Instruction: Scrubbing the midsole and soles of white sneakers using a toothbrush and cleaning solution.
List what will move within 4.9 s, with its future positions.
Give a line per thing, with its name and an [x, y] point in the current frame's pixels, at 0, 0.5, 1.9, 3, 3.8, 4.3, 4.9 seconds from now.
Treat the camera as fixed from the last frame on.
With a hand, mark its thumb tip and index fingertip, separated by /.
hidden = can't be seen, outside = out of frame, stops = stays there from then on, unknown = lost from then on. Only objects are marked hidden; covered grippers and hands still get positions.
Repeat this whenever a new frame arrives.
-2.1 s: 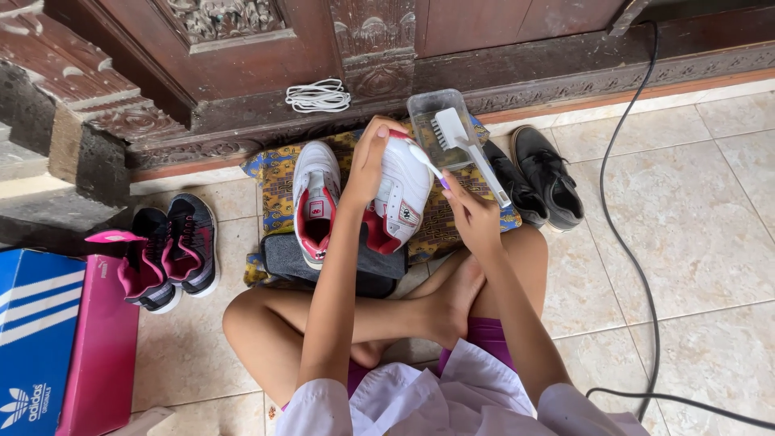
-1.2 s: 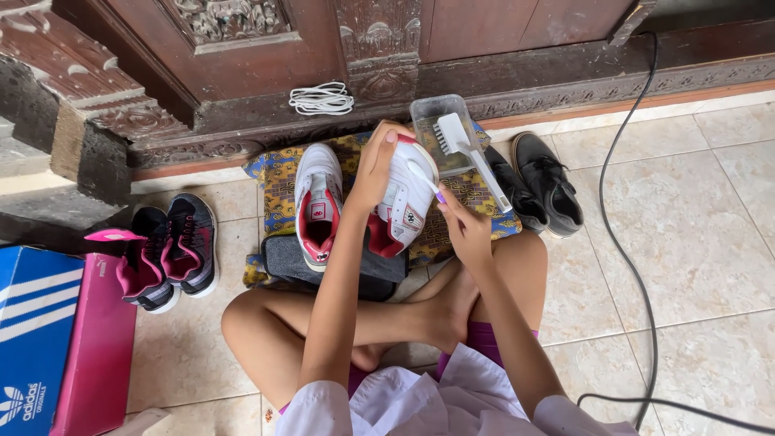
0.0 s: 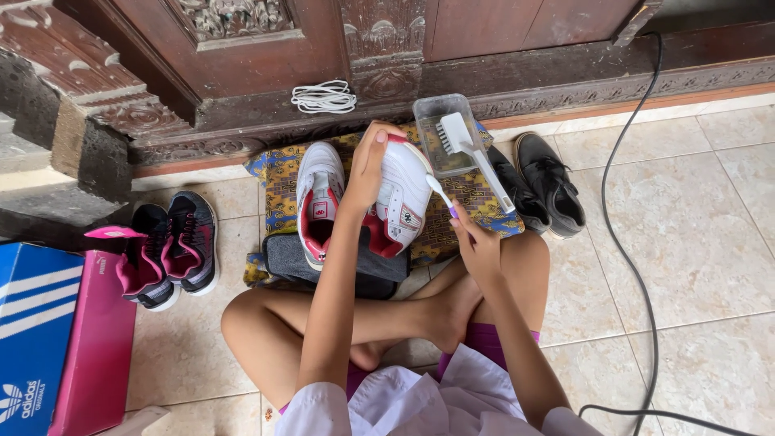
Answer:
white and purple toothbrush: [452, 210] [434, 177] [461, 212] [454, 217] [450, 185] [439, 186] [446, 180]
left hand: [377, 131]/[404, 138] [378, 132]/[405, 137] [387, 131]/[415, 138] [397, 130]/[423, 136] [393, 136]/[413, 125] [384, 134]/[378, 119] [389, 131]/[412, 117]
right hand: [456, 224]/[454, 205] [441, 190]/[437, 169] [465, 226]/[460, 207] [458, 228]/[453, 210] [457, 202]/[455, 180] [447, 202]/[442, 183] [451, 191]/[447, 170]

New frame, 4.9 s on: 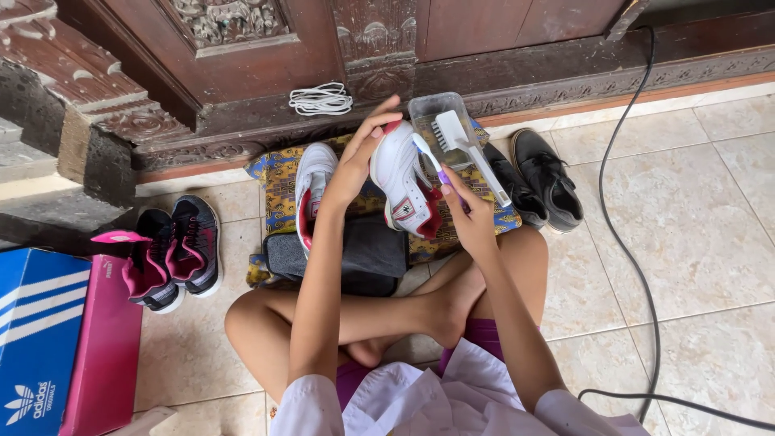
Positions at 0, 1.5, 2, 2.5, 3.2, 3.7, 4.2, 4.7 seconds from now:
white and purple toothbrush: [442, 176] [430, 196] [424, 181] [426, 197] [428, 200] [421, 202] [429, 183] [421, 184]
left hand: [383, 128]/[405, 113] [376, 140]/[395, 121] [390, 144]/[404, 129] [382, 139]/[405, 133] [372, 138]/[396, 131] [376, 137]/[399, 130] [381, 143]/[404, 135] [366, 138]/[391, 131]
right hand: [447, 186]/[443, 166] [437, 218]/[435, 194] [431, 199]/[430, 176] [430, 215]/[432, 191] [431, 219]/[433, 195] [427, 221]/[427, 196] [436, 206]/[437, 180] [427, 204]/[427, 180]

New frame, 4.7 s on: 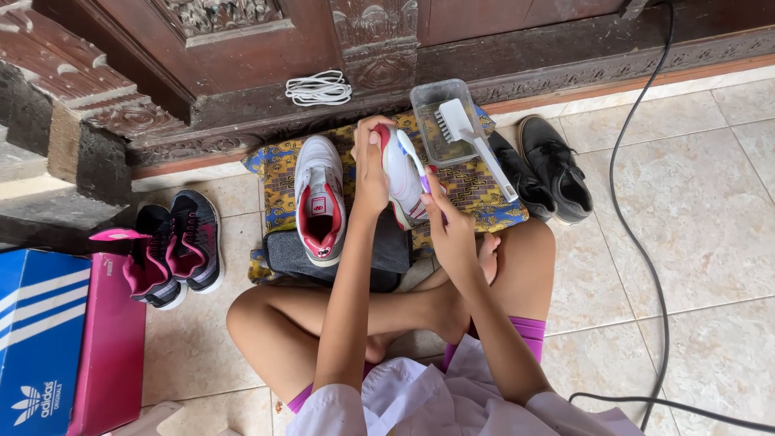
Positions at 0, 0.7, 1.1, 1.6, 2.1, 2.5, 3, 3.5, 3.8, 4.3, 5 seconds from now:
white and purple toothbrush: [424, 180] [415, 172] [421, 186] [420, 185] [416, 164] [420, 189] [421, 178] [431, 186] [425, 165] [425, 181] [424, 189]
right hand: [431, 201]/[430, 176] [422, 196]/[422, 169] [426, 209]/[427, 182] [424, 207]/[425, 180] [422, 188]/[421, 158] [422, 212]/[424, 183] [424, 201]/[427, 173] [435, 210]/[436, 182] [431, 191]/[432, 163] [431, 204]/[431, 177] [429, 212]/[429, 186]

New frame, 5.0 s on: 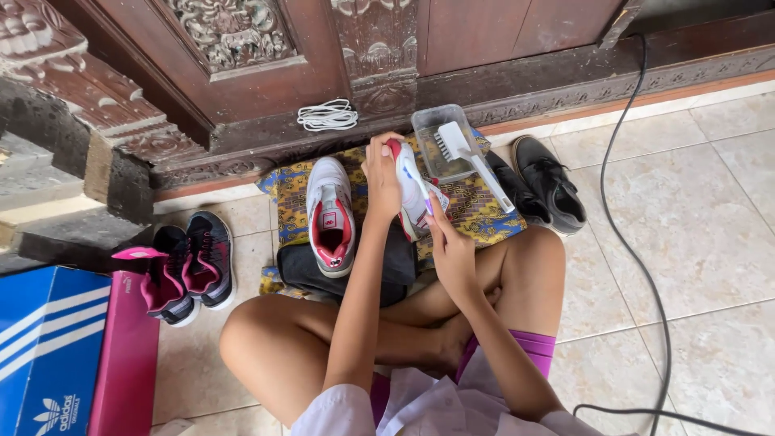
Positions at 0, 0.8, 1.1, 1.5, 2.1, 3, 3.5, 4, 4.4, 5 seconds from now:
white and purple toothbrush: [427, 202] [427, 200] [427, 182] [432, 204] [434, 214] [434, 206] [440, 170] [440, 217] [439, 180] [437, 214]
right hand: [433, 224]/[432, 200] [432, 221]/[431, 198] [433, 204]/[431, 178] [439, 222]/[437, 198] [440, 229]/[436, 205] [441, 218]/[433, 195] [446, 188]/[441, 162] [445, 231]/[440, 208] [447, 199]/[443, 174] [442, 226]/[435, 205]

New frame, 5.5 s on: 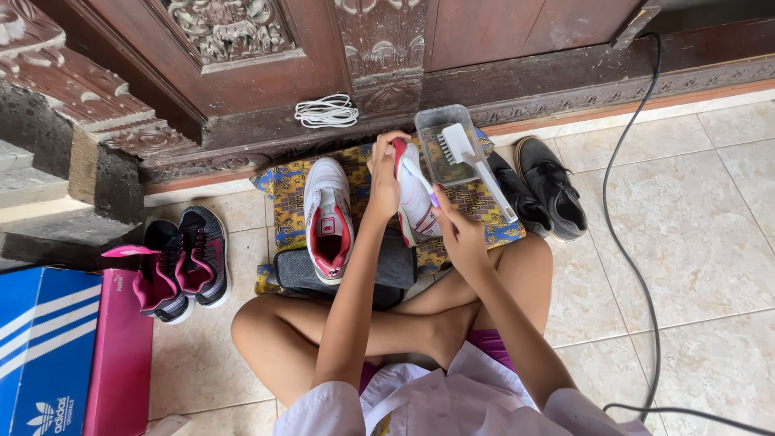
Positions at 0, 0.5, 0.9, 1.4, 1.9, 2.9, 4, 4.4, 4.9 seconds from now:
white and purple toothbrush: [432, 196] [433, 216] [437, 200] [432, 227] [437, 184] [440, 202] [436, 228] [439, 199] [437, 224]
right hand: [440, 212]/[435, 187] [439, 232]/[437, 209] [443, 216]/[441, 193] [440, 244]/[435, 222] [443, 209]/[442, 181] [446, 232]/[442, 205] [442, 247]/[436, 225] [442, 222]/[443, 196] [438, 245]/[437, 221]

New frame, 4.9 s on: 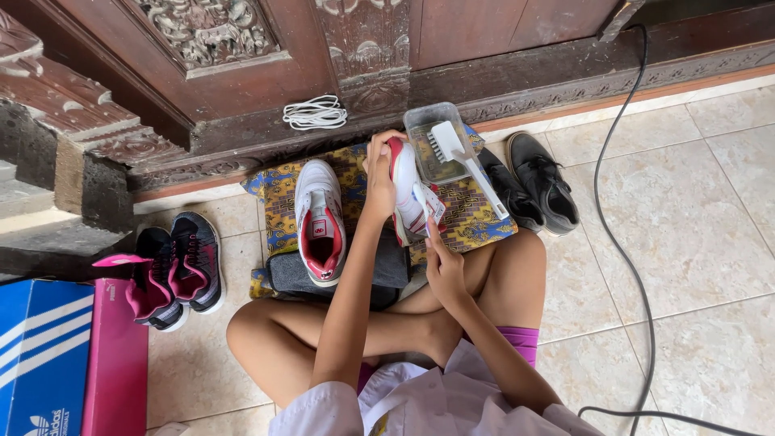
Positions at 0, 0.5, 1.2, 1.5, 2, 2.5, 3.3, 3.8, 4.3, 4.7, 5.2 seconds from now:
white sneaker with red trim: [409, 191] [407, 193] [408, 192] [405, 192] [398, 197] stops
white and purple toothbrush: [430, 224] [425, 199] [466, 187] [456, 172] [436, 156] [433, 156] [434, 160] [441, 167] [437, 164] [431, 157] [427, 166]
left hand: [382, 150]/[404, 141] [376, 151]/[399, 141] [376, 151]/[396, 138] [370, 155]/[392, 140] [359, 163]/[381, 150] [359, 164]/[383, 152] stops
right hand: [431, 245]/[430, 221] [429, 222]/[430, 194] [470, 209]/[471, 182] [461, 181]/[452, 160] [443, 168]/[437, 161] [438, 168]/[432, 161] [441, 173]/[437, 169] [447, 178]/[444, 170] [445, 174]/[442, 168] [442, 169]/[438, 164] [438, 180]/[436, 179]

